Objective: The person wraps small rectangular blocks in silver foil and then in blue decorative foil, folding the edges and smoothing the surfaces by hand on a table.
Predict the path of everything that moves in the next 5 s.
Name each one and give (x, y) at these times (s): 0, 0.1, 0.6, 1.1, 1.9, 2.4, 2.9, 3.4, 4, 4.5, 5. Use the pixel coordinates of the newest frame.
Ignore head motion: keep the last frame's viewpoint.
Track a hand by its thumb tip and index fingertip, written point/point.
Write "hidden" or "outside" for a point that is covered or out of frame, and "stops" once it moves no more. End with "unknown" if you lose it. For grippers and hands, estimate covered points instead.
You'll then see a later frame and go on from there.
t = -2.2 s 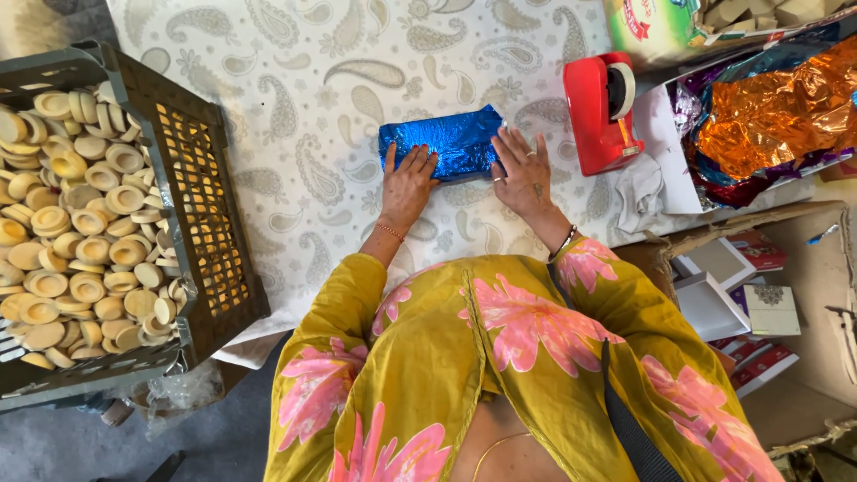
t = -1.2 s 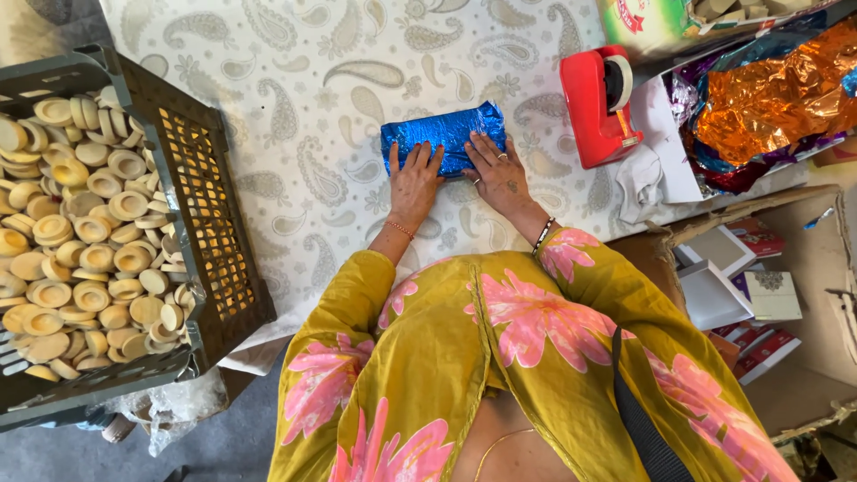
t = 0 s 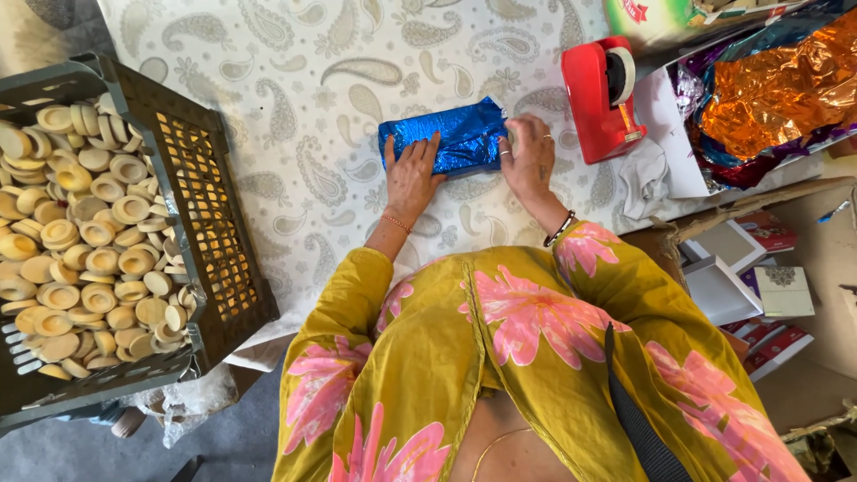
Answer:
left hand: (444, 177)/(437, 133) (445, 169)/(436, 129) (436, 126)/(437, 128) (436, 138)/(437, 136) (446, 163)/(440, 140) (447, 165)/(441, 140) (435, 169)/(434, 144) (425, 175)/(419, 146) (441, 177)/(436, 146) stops
right hand: (502, 140)/(508, 123) (486, 149)/(491, 145) (462, 168)/(451, 148) (459, 165)/(450, 139) (482, 139)/(479, 131) (493, 139)/(484, 133) (453, 175)/(445, 144) (452, 175)/(444, 144) (468, 173)/(462, 145) (596, 151)/(597, 139) (641, 125)/(642, 121)

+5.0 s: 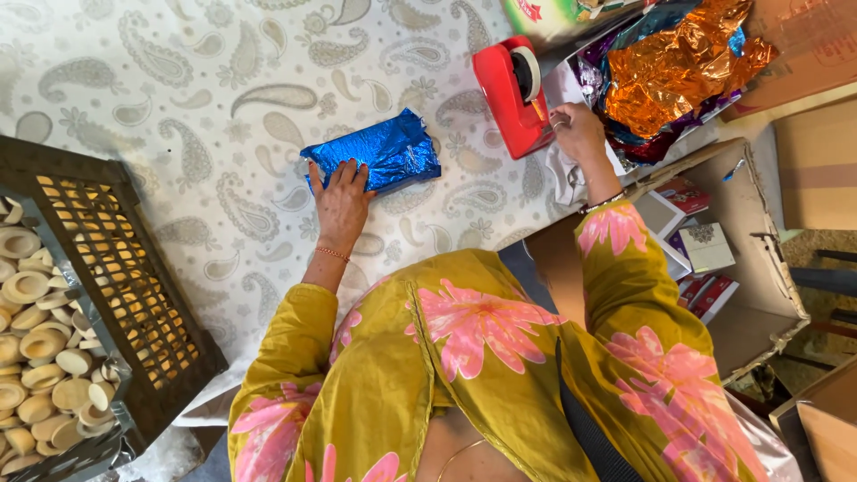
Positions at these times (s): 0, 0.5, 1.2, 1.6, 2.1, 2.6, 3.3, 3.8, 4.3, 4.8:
left hand: (373, 195)/(364, 167) (373, 195)/(364, 168) (373, 195)/(365, 167) (373, 195)/(364, 167) (371, 195)/(361, 167) (368, 195)/(359, 168) (367, 194)/(359, 167) (367, 193)/(358, 165) (364, 195)/(356, 168) (366, 203)/(356, 183)
right hand: (552, 115)/(554, 111) (548, 118)/(548, 113) (552, 137)/(557, 131) (552, 137)/(559, 131) (508, 143)/(517, 137) (400, 152)/(410, 141) (404, 150)/(415, 144) (431, 145)/(441, 142) (380, 193)/(366, 160) (402, 167)/(374, 156)

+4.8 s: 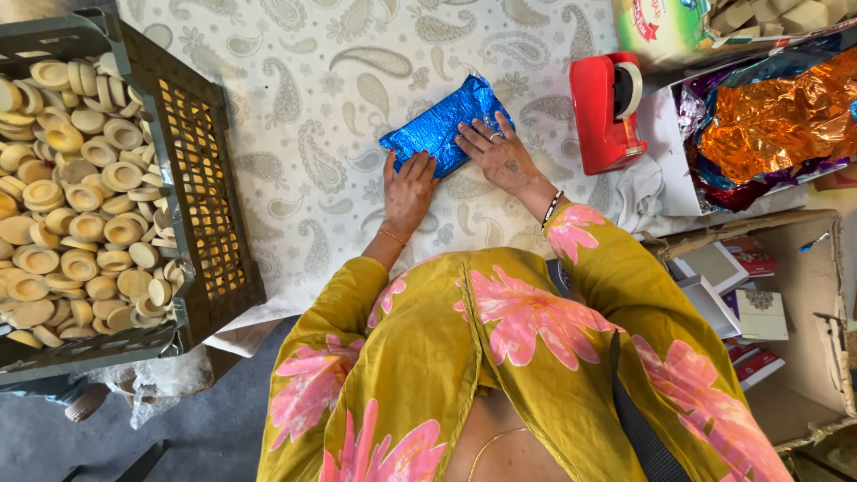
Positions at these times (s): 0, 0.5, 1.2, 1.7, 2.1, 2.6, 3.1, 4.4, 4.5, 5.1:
right hand: (481, 155)/(457, 138) (457, 176)/(435, 153) (462, 175)/(437, 154) (459, 176)/(450, 151) (597, 155)/(599, 146) (651, 148)/(651, 143) (632, 146)/(633, 142) (634, 160)/(640, 156) (632, 159)/(640, 158) (540, 167)/(548, 157)

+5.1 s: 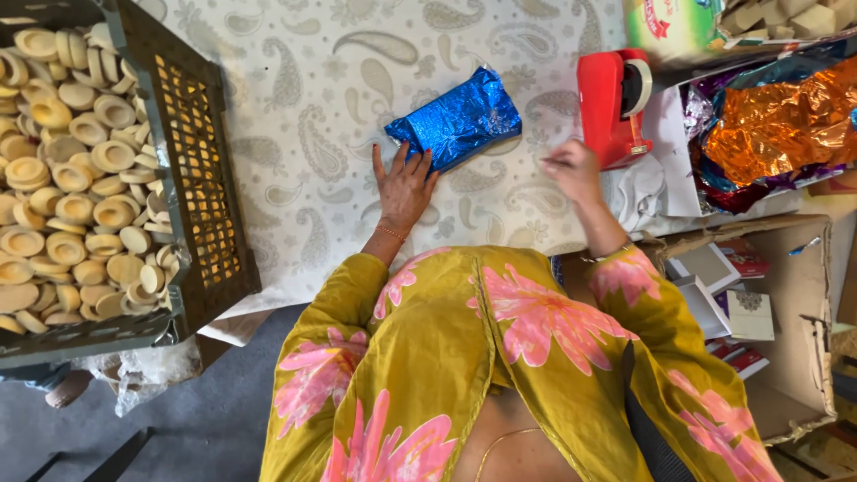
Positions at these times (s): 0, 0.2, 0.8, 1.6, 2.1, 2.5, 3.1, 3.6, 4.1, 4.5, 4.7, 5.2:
left hand: (436, 173)/(428, 152) (434, 172)/(428, 153) (435, 164)/(423, 141) (416, 146)/(421, 141) (434, 161)/(430, 135) (432, 166)/(428, 143) stops
right hand: (543, 165)/(552, 156) (466, 156)/(474, 144) (443, 140)/(452, 133) (434, 141)/(441, 134) (467, 142)/(475, 135) (588, 140)/(601, 136) (635, 161)/(646, 162) (633, 161)/(644, 163) (637, 160)/(649, 162) (635, 156)/(646, 158) (635, 156)/(647, 159) (629, 167)/(638, 173)

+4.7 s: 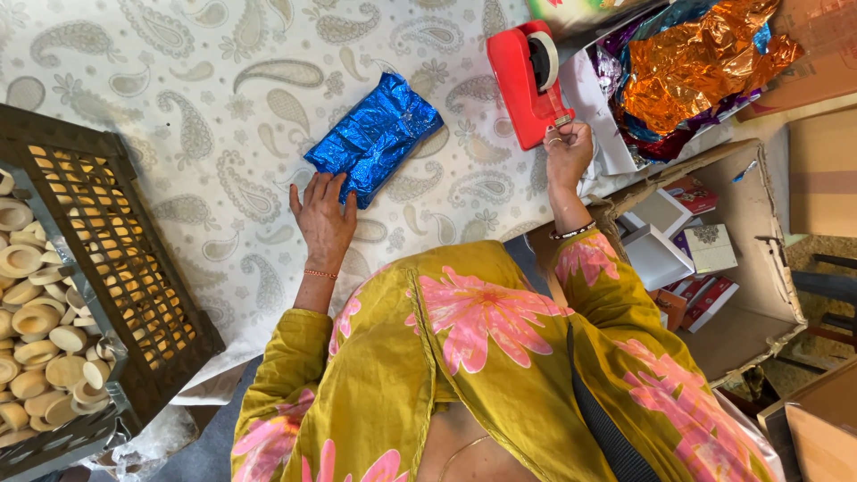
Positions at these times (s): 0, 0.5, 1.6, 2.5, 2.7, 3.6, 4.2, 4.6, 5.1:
blue foil-wrapped block: (375, 138) (375, 137) (354, 144) (355, 150) (355, 150) (361, 147) stops
left hand: (351, 193)/(342, 176) (349, 195)/(340, 177) (352, 192)/(325, 146) (358, 187)/(349, 162) (352, 184)/(345, 158) (340, 171)/(341, 163) (349, 172)/(345, 171) (351, 167)/(343, 128) (373, 180)/(359, 154)
right hand: (550, 128)/(562, 129) (547, 140)/(558, 144) (385, 151)/(362, 129) (347, 147)/(344, 144) (345, 145)/(344, 141) (360, 161)/(351, 152) (390, 177)/(377, 133) (391, 175)/(379, 139) (402, 155)/(397, 122)

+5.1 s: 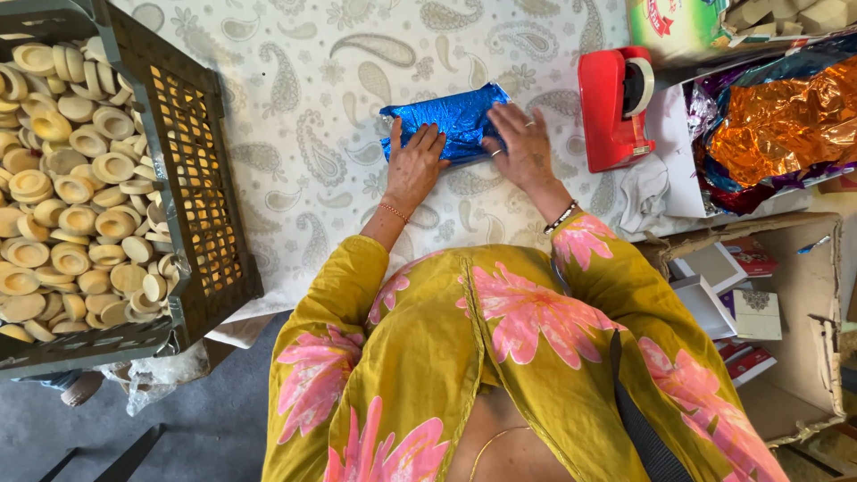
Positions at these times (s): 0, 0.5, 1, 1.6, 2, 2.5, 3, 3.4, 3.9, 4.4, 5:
left hand: (447, 164)/(442, 135) (448, 164)/(443, 137) (448, 163)/(444, 138) (440, 136)/(445, 125) (438, 127)/(441, 125) (442, 142)/(442, 138) (443, 162)/(441, 135) stops
right hand: (482, 146)/(488, 113) (511, 121)/(499, 110) (462, 159)/(460, 130) (462, 153)/(461, 137) (466, 157)/(452, 139) (465, 157)/(451, 135) (462, 162)/(456, 125) (466, 159)/(451, 130) (465, 161)/(452, 132) (466, 161)/(456, 132) (588, 166)/(593, 155)

